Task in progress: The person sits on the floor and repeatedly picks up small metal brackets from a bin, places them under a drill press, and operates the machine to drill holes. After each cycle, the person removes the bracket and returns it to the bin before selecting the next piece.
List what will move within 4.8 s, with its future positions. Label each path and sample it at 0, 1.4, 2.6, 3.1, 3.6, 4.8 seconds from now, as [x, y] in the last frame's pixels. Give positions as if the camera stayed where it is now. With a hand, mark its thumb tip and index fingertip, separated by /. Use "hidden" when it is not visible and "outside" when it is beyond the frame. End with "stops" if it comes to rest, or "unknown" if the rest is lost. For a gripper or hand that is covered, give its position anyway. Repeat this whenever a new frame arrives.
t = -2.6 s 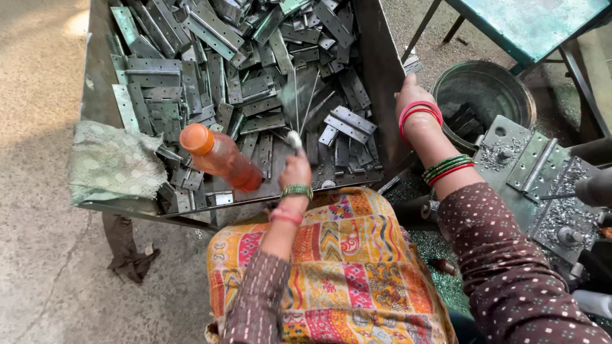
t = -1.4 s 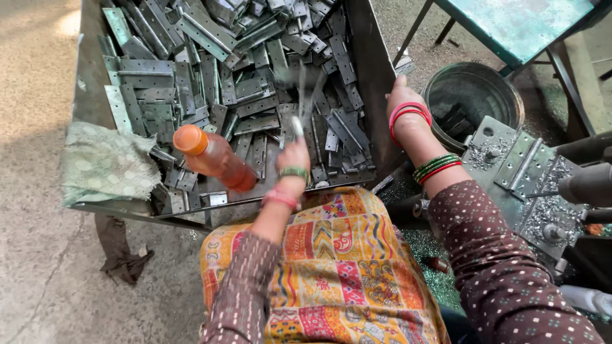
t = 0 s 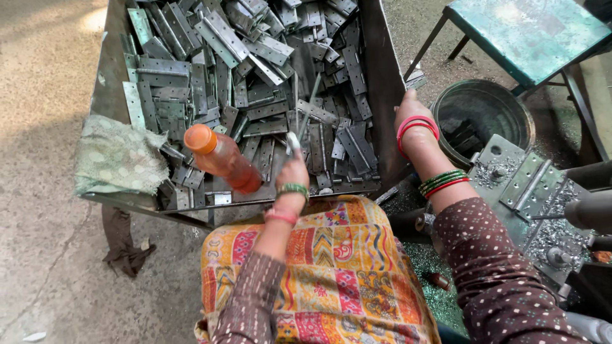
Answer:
folded metal hinge: [304, 107] [299, 68] [367, 43] [372, 48] hidden hidden
metal hinge bracket: hidden hidden hidden hidden [338, 98] [341, 170]
left hand: [297, 163]/[293, 149] [302, 114]/[293, 107] [355, 100]/[347, 80] [363, 39]/[375, 30] [344, 106]/[338, 97] [327, 180]/[331, 167]
right hand: [398, 107]/[410, 104] [399, 106]/[412, 100] [401, 106]/[414, 100] [400, 107]/[412, 101] [400, 104]/[413, 98] [411, 178]/[441, 151]

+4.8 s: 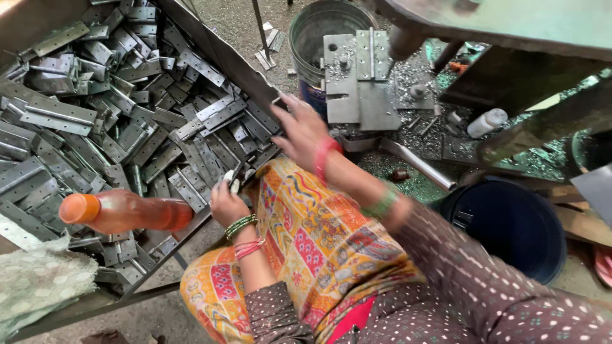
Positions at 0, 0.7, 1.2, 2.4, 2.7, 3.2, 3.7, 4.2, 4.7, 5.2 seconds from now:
metal hinge bracket: [236, 174] [368, 106] [374, 104] [374, 75] [373, 64] [383, 125] [365, 113] [376, 111] [375, 101] [372, 93]
drill press lever handle: [417, 164] [397, 167] [392, 194] [395, 183] [395, 193] [414, 190] [415, 188] [412, 186] [392, 190] [392, 197]
left hand: [231, 190]/[226, 178] [377, 136]/[376, 118] [372, 134]/[368, 124] [375, 116]/[373, 110] [369, 97]/[368, 91] [385, 155]/[381, 142] [409, 109]/[401, 98] [377, 132]/[365, 120] [374, 134]/[368, 121] [371, 126]/[366, 116]
right hand: [278, 141]/[277, 106] [397, 183]/[409, 178] [393, 210]/[403, 201] [397, 203]/[410, 191] [395, 209]/[406, 198] [425, 172]/[431, 156] [428, 175]/[446, 154] [421, 177]/[432, 157] [389, 212]/[403, 195] [389, 214]/[400, 201]

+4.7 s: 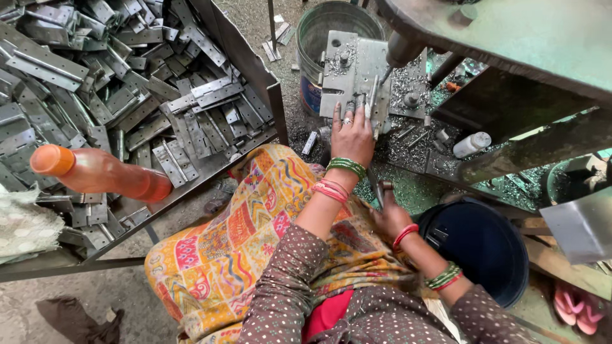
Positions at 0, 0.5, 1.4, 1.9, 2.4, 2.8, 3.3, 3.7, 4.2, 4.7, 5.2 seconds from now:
metal hinge bracket: [371, 99] [370, 92] [377, 64] [368, 68] [368, 68] [368, 68] [368, 68] [368, 68] [368, 68] hidden hidden
metal hinge bracket: hidden hidden hidden hidden [194, 142] [185, 157] [318, 107] [365, 110] [365, 104] [368, 91] [372, 76]
drill press lever handle: [377, 191] [376, 198] [386, 182] [389, 187] [382, 186] [378, 179] [383, 177] [388, 182] [377, 190] [377, 194] [376, 196]
left hand: [366, 131]/[363, 118] [364, 124]/[361, 114] [372, 99]/[368, 93] [301, 140]/[293, 129] [217, 142]/[192, 137] [191, 170]/[175, 160] [320, 113]/[305, 106] [365, 133]/[362, 116] [363, 130]/[360, 111] [364, 126]/[362, 117] [368, 113]/[367, 105]
right hand: [371, 212]/[387, 197] [371, 214]/[384, 203] [379, 199]/[398, 193] [394, 185]/[401, 173] [388, 187]/[394, 178] [382, 184]/[386, 176] [384, 182]/[388, 174] [382, 183]/[388, 174] [370, 209]/[388, 194] [369, 216]/[386, 201] [368, 212]/[382, 201]

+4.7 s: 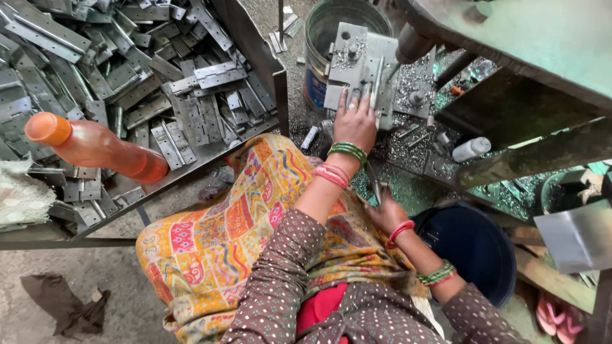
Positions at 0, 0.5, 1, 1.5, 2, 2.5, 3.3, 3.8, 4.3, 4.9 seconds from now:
metal hinge bracket: [377, 84] [382, 70] [380, 60] [378, 128] [354, 102] [373, 108] [373, 60] [367, 82] [380, 86] [383, 69]
drill press lever handle: [376, 189] [375, 191] [373, 194] [392, 181] [391, 180] [391, 182] [386, 176] [388, 177] [381, 187] [377, 191]
left hand: [370, 119]/[368, 110] [375, 107]/[374, 99] [372, 86]/[370, 78] [368, 151]/[371, 137] [383, 109]/[383, 98] [371, 132]/[364, 112] [371, 72]/[362, 51] [365, 91]/[355, 74] [375, 111]/[372, 93] [382, 96]/[379, 84]
right hand: [367, 210]/[385, 197] [366, 207]/[381, 197] [366, 206]/[380, 197] [399, 169]/[416, 155] [402, 172]/[415, 162] [399, 173]/[408, 165] [374, 198]/[397, 188] [375, 198]/[398, 188] [374, 203]/[392, 193] [372, 205]/[389, 192]

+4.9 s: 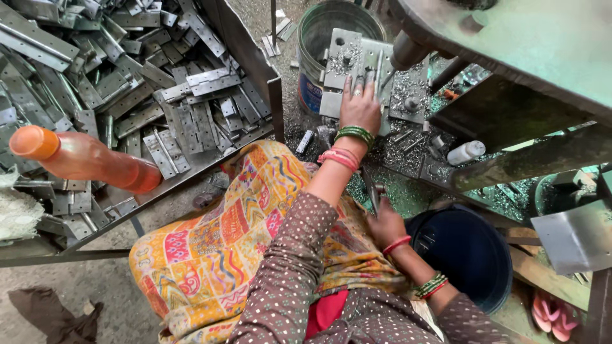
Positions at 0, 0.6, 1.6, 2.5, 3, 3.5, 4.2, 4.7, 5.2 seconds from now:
metal hinge bracket: hidden hidden [190, 141] [219, 129] [372, 109] [360, 96] [366, 102] [374, 97] [371, 94]
drill press lever handle: [372, 194] [373, 197] [381, 184] [381, 177] [384, 179] [372, 198] [381, 183] [378, 197] [377, 195]
left hand: [375, 101]/[372, 89] [373, 93]/[370, 85] [203, 152]/[181, 156] [209, 149]/[194, 140] [384, 143]/[386, 124] [356, 126]/[353, 107] [362, 121]/[348, 117] [370, 117]/[365, 113] [368, 122]/[362, 115]
right hand: [367, 209]/[384, 196] [368, 208]/[382, 197] [387, 188]/[394, 177] [385, 182]/[390, 175] [387, 181]/[392, 173] [366, 208]/[381, 194] [368, 204]/[391, 195] [369, 208]/[387, 202] [366, 206]/[381, 199]

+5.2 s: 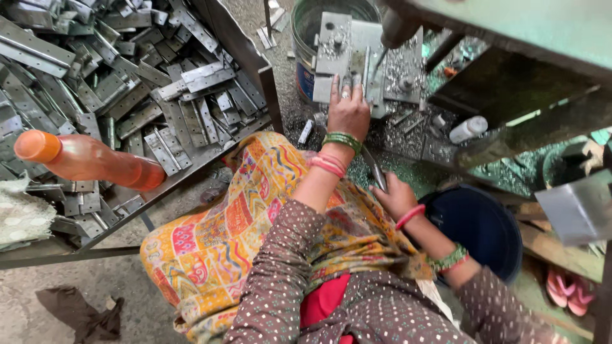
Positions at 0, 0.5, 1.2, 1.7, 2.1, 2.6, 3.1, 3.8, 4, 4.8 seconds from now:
metal hinge bracket: [364, 73] [365, 74] [367, 56] [372, 34] [367, 62] [366, 60] [391, 123] [355, 93] [367, 85] [366, 69]
drill press lever handle: [378, 177] [373, 183] [374, 177] [373, 175] [386, 167] [386, 170] [387, 172] [386, 172] [385, 171] [373, 181]
left hand: [364, 102]/[358, 96] [364, 97]/[357, 87] [363, 94]/[361, 87] [360, 75]/[359, 76] [376, 132]/[362, 119] [364, 95]/[356, 88] [374, 126]/[376, 119] [365, 113]/[342, 94] [368, 115]/[361, 97] [362, 90]/[358, 78]
right hand: [367, 188]/[383, 180] [368, 195]/[383, 173] [368, 194]/[385, 180] [366, 196]/[381, 180] [392, 153]/[405, 141] [395, 154]/[407, 141] [408, 151]/[420, 138] [397, 155]/[404, 146] [390, 160]/[397, 152] [366, 188]/[382, 180]

